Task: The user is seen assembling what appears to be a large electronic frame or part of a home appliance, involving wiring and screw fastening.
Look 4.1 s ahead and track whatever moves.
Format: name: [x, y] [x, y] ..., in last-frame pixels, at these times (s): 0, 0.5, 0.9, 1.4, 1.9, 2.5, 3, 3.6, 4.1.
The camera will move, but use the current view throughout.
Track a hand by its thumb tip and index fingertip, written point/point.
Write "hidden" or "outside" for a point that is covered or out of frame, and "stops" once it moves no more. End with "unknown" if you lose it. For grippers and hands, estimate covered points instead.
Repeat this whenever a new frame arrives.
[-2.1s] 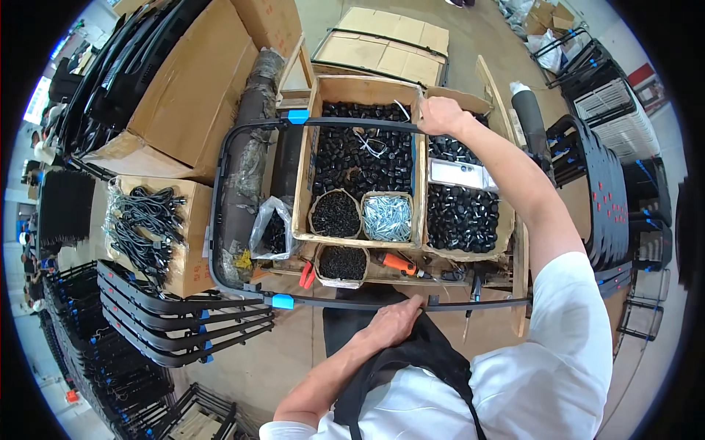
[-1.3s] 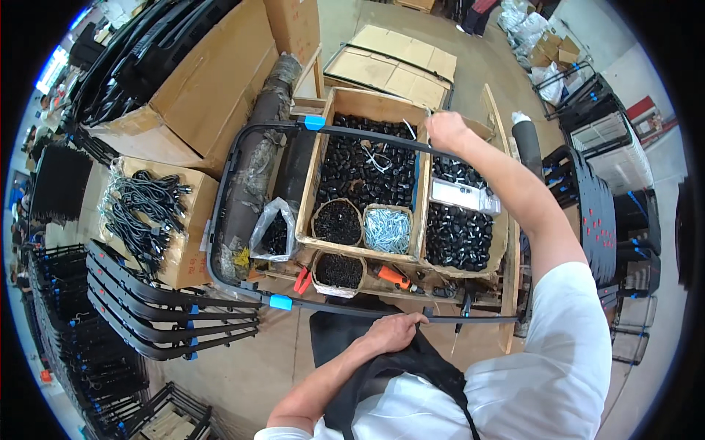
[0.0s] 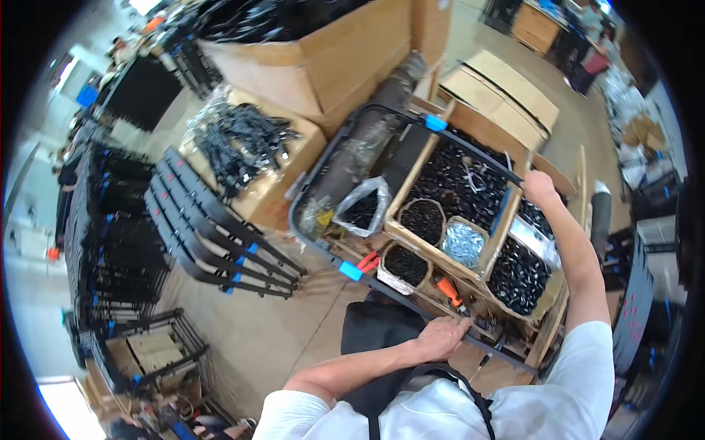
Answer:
black metal frame with blue clips: [441, 225] [423, 236] [419, 233] [425, 233] [422, 232] [410, 230] [417, 227] [421, 235] [424, 222]
black power cord: hidden hidden hidden [232, 118] [131, 76] [400, 262] [408, 262] [403, 274] [403, 265]
left hand: [460, 344]/[467, 323] [423, 294]/[435, 260] [250, 127]/[245, 135] [240, 114]/[240, 122] [148, 96]/[132, 88] [393, 292]/[385, 281] [395, 288]/[387, 275] [395, 295]/[387, 283] [389, 289]/[382, 279]
right hand: [523, 184]/[528, 181] [484, 274]/[483, 264] [463, 328]/[477, 339] [475, 340]/[484, 331] [464, 324]/[482, 328] [468, 322]/[480, 330] [464, 352]/[485, 342] [466, 344]/[483, 333] [470, 322]/[483, 328]

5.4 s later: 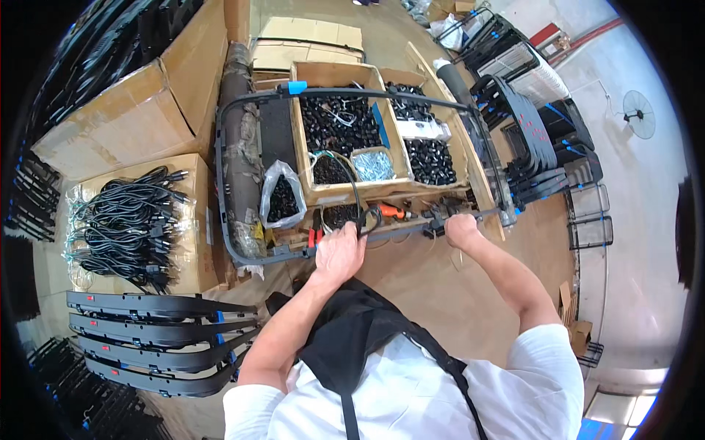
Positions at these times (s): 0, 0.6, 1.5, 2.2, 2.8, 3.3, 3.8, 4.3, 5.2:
black power cord: [361, 211] [362, 212] [362, 211] [356, 213] [394, 229] [401, 270] [354, 321] [323, 303] [313, 299]
left hand: [362, 236]/[349, 233] [363, 240]/[352, 234] [362, 239]/[352, 235] [360, 232]/[364, 244] [393, 274]/[387, 290] [328, 298]/[285, 275] [307, 301]/[308, 287] [282, 292]/[289, 286] [273, 284]/[286, 277]
right hand: [448, 230]/[450, 231] [450, 231]/[452, 231] [435, 228]/[440, 221] [362, 157]/[356, 166] [419, 91]/[411, 94] [419, 268]/[414, 292] [375, 323]/[374, 331] [344, 314]/[346, 319] [330, 303]/[335, 313]

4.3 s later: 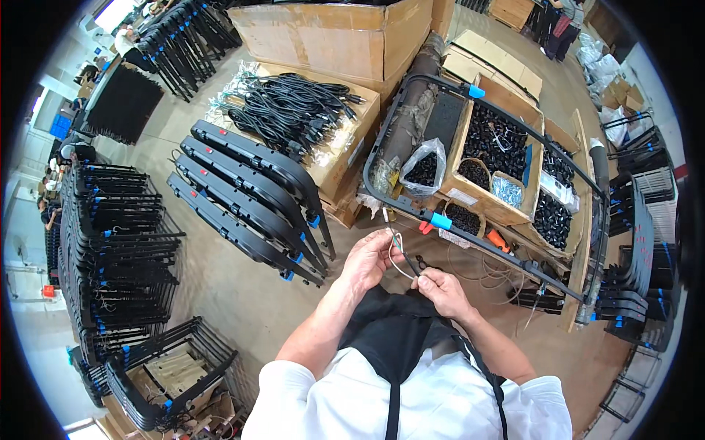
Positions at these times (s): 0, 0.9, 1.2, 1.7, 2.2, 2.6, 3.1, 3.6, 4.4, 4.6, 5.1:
black power cord: [410, 262] [400, 260] [398, 250] [393, 248] [389, 245] [394, 244] [387, 242] [380, 248] [387, 213] [390, 202] [388, 196]
left hand: [385, 231]/[393, 231] [380, 225]/[392, 229] [382, 214]/[391, 218] [386, 213]/[390, 221] [382, 214]/[384, 221] [381, 217]/[385, 221] [370, 223]/[368, 221] [374, 265]/[377, 270] [365, 250]/[370, 252] [372, 247]/[375, 248] [383, 221]/[385, 223]
right hand: [420, 280]/[416, 289] [411, 273]/[408, 285] [409, 261]/[407, 272] [403, 257]/[400, 268] [397, 258]/[392, 269] [401, 261]/[394, 274] [392, 253]/[381, 256] [393, 232]/[396, 237] [431, 159]/[427, 164] [418, 138]/[417, 148] [386, 165]/[389, 174]

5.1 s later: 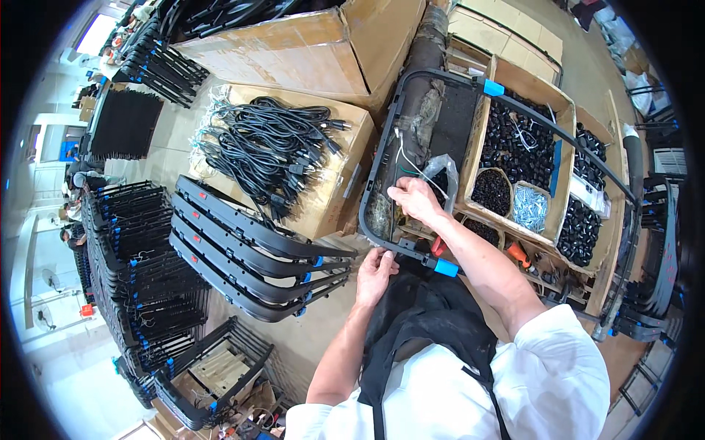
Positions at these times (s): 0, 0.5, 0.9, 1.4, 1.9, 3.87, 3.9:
black power cord: [394, 225] [400, 224] [402, 225] [398, 231] [394, 250] [367, 260] [368, 260]
small black cord clip: hidden hidden hidden [445, 192] [414, 277] [378, 253] [379, 253]
right hand: [389, 192]/[395, 197] [438, 173]/[437, 173] [434, 204]/[437, 200] [445, 200]/[448, 192] [419, 276]/[417, 273] [384, 258]/[382, 254] [384, 258]/[383, 254]

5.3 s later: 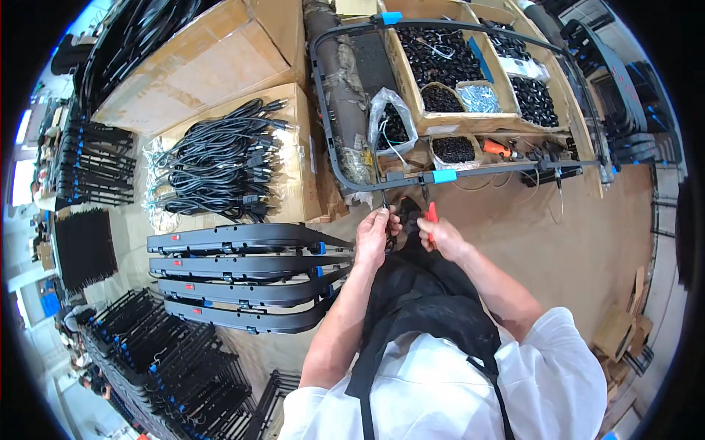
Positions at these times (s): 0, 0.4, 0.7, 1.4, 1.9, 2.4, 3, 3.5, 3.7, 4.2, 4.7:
red-handled pliers: [431, 213] [413, 228] [412, 223] [413, 233] [405, 235] [396, 228] [403, 224] [420, 177] stops
black vented plastic cover: hidden hidden hidden hidden hidden hidden hidden hidden hidden [122, 27] outside
left hand: [385, 210]/[394, 210] [385, 208]/[391, 209] [381, 207]/[390, 210] [370, 194]/[378, 203] [380, 162]/[364, 158] [383, 151]/[372, 154] [382, 153]/[371, 157] [380, 160]/[370, 164] [309, 128]/[301, 131] [88, 62]/[109, 53] [120, 27]/[128, 20]
right hand: [419, 222]/[424, 230] [413, 247]/[417, 214] [419, 246]/[414, 209] [407, 253]/[408, 210] [398, 243]/[394, 205] [383, 236]/[391, 197] [402, 238]/[402, 220] [409, 179]/[412, 181] [390, 183]/[387, 181] [457, 212]/[457, 212] [462, 150]/[450, 143]

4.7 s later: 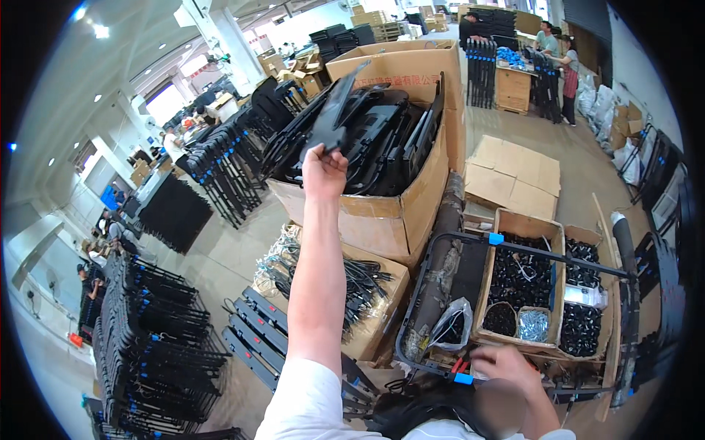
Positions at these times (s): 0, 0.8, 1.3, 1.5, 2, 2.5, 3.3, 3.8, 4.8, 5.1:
black vented plastic cover: [336, 110] [439, 296] [430, 289] stops
orange pneumatic screwdriver: [527, 365] [527, 365] [527, 365] [527, 365] [527, 365] [533, 369] [538, 421] [572, 414] [558, 329] [522, 319]
handful of small black screws: hidden hidden hidden hidden hidden hidden [485, 364] [495, 361] [495, 337] [465, 322]
left hand: [319, 145]/[326, 146] [409, 367]/[410, 375] [458, 339]/[458, 338] [487, 365]/[494, 363] [478, 370]/[482, 367] [493, 363]/[490, 362] [497, 359]/[496, 361] [502, 352]/[500, 359] [496, 330]/[499, 332] [459, 318]/[468, 325]
right hand: [476, 364]/[474, 356] [442, 309]/[447, 308] [493, 326]/[495, 320] [525, 383]/[520, 383] [513, 389]/[508, 389] [527, 366]/[525, 369] [530, 421]/[537, 415] [551, 415]/[568, 399] [546, 333]/[554, 309] [508, 324]/[513, 299]

